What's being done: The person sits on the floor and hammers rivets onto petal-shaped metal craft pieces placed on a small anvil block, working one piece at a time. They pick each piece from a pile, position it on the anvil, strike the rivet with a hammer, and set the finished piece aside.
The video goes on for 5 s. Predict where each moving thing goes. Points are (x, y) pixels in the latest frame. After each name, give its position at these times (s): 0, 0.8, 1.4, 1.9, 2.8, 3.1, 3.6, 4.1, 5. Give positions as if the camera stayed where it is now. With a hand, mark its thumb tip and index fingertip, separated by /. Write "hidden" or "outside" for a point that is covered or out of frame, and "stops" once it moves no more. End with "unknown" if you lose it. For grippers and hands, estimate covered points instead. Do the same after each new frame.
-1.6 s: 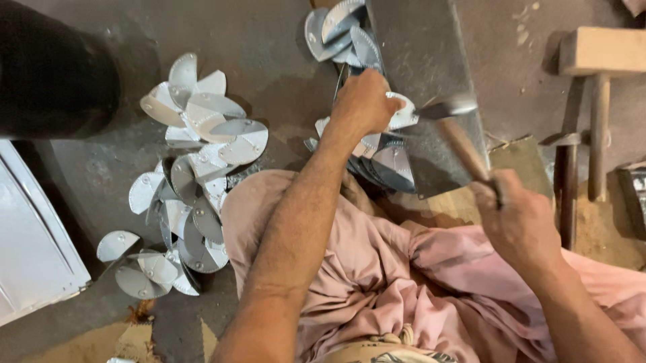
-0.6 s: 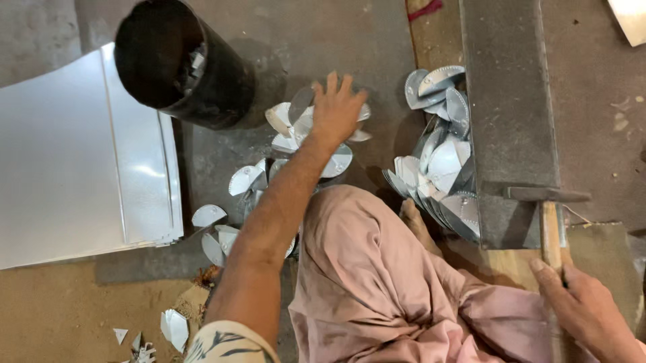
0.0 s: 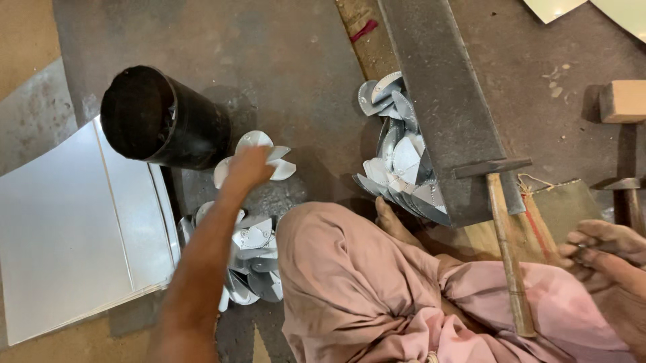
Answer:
wooden-handled metal hammer: (503, 227) (503, 227) (503, 227) (503, 227) (491, 198) (491, 200) (514, 215) (536, 230) (524, 256)
silver petal-shaped metal piece: hidden (378, 130) (410, 144) (429, 172) (435, 174) (434, 174) (433, 172) (448, 136) (430, 117)
left hand: (272, 165)/(274, 152) (369, 140)/(371, 119) (407, 128)/(409, 124) (432, 155)/(430, 155) (436, 158)/(428, 156) (436, 159)/(429, 156) (435, 154)/(427, 151) (438, 134)/(433, 115) (425, 117)/(423, 121)
right hand: (592, 250)/(583, 228) (525, 225)/(518, 218) (449, 164)/(452, 159) (512, 245)/(546, 230) (521, 246)/(539, 244) (519, 240)/(537, 241) (629, 256)/(610, 270) (572, 271)/(579, 290) (454, 152)/(468, 151)

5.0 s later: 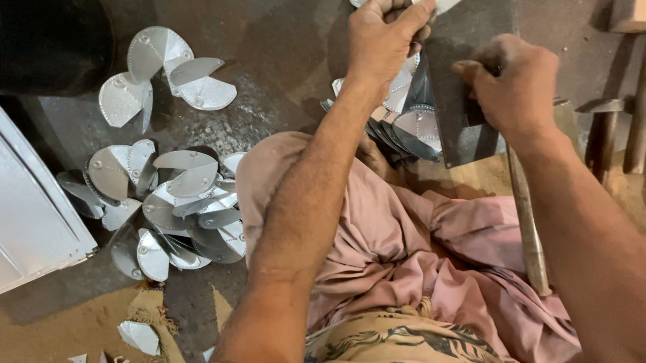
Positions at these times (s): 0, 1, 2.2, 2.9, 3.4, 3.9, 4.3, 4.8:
wooden-handled metal hammer: (522, 192) (536, 133) outside (532, 195) (532, 195) (532, 195) (534, 183) (551, 110)
silver petal-shaped metal piece: (432, 6) (461, 41) (463, 37) (438, 35) (439, 15) (437, 28) (432, 49) (444, 60)
left hand: (426, 6)/(421, 13) (434, 44)/(425, 33) (432, 45)/(427, 33) (430, 38)/outside (426, 6)/outside (431, 20)/outside (427, 42)/(419, 8) (437, 47)/(437, 29)
right hand: (458, 63)/(474, 62) (541, 173)/(527, 170) (631, 157)/(629, 154) (603, 169)/(600, 154) (480, 63)/(484, 64) (511, 49)/(517, 56) (514, 200)/(538, 195) (540, 143)/(553, 126)

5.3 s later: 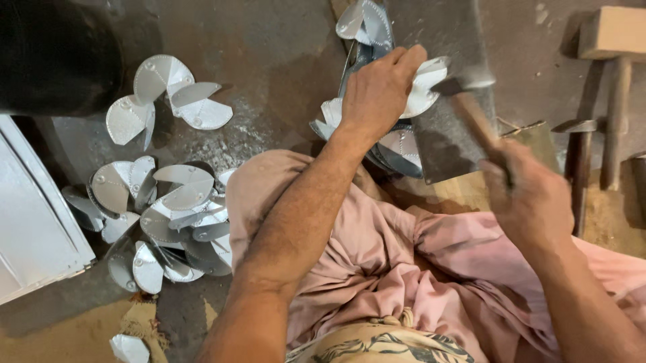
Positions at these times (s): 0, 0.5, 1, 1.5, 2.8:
wooden-handled metal hammer: (479, 128) (489, 161) (498, 190) stops
silver petal-shaped metal piece: (423, 86) (422, 85) (345, 16) (190, 23) (322, 362)
left hand: (408, 71)/(412, 62) (404, 70)/(411, 60) (367, 28)/(367, 42) (239, 41)/(248, 51) outside
right hand: (488, 163)/(502, 150) (586, 185)/(577, 176) (519, 172)/(516, 171) (526, 156)/(514, 164) (587, 349)/(574, 331)

